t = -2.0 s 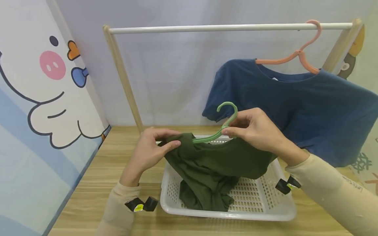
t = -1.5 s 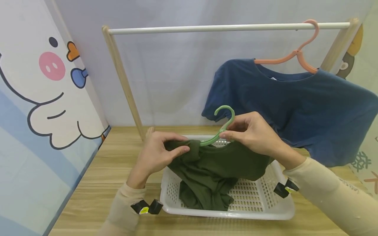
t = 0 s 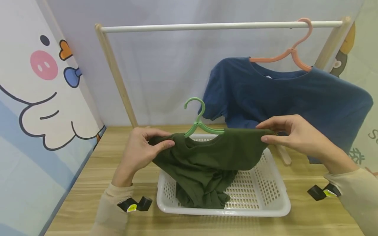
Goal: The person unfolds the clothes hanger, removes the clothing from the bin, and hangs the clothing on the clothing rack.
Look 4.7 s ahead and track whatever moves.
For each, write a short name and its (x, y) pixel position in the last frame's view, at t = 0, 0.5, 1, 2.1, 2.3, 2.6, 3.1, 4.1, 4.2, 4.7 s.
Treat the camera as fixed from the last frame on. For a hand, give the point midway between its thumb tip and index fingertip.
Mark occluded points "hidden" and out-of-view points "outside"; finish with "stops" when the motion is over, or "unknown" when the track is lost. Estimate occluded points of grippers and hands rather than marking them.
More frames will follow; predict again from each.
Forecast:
olive green sleeveless shirt: (207, 161) (207, 162) (210, 154) (214, 146) (222, 136) (226, 128) (240, 118) (237, 123) stops
light green plastic hanger: (198, 123) (202, 124) (220, 108) (234, 91) (244, 68) (256, 54) (263, 38) (257, 44) (254, 49) (254, 53)
left hand: (173, 139) (176, 139) (160, 128) (174, 134) (177, 138) (180, 147) (171, 150) (169, 150) stops
right hand: (252, 133) (250, 138) (262, 132) (280, 120) (293, 104) (306, 92) (309, 80) (297, 80) (294, 83) (295, 88)

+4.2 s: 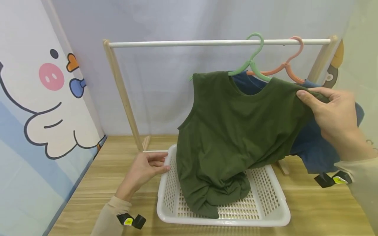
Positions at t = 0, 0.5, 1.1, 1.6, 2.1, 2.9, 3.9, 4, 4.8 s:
olive green sleeveless shirt: (234, 131) (234, 133) (235, 134) (230, 132) (230, 132) (230, 132) (241, 132) (241, 133) (232, 123)
right hand: (289, 94) (290, 99) (296, 86) (227, 119) (215, 144) (209, 162) (214, 165) (214, 164) (220, 116)

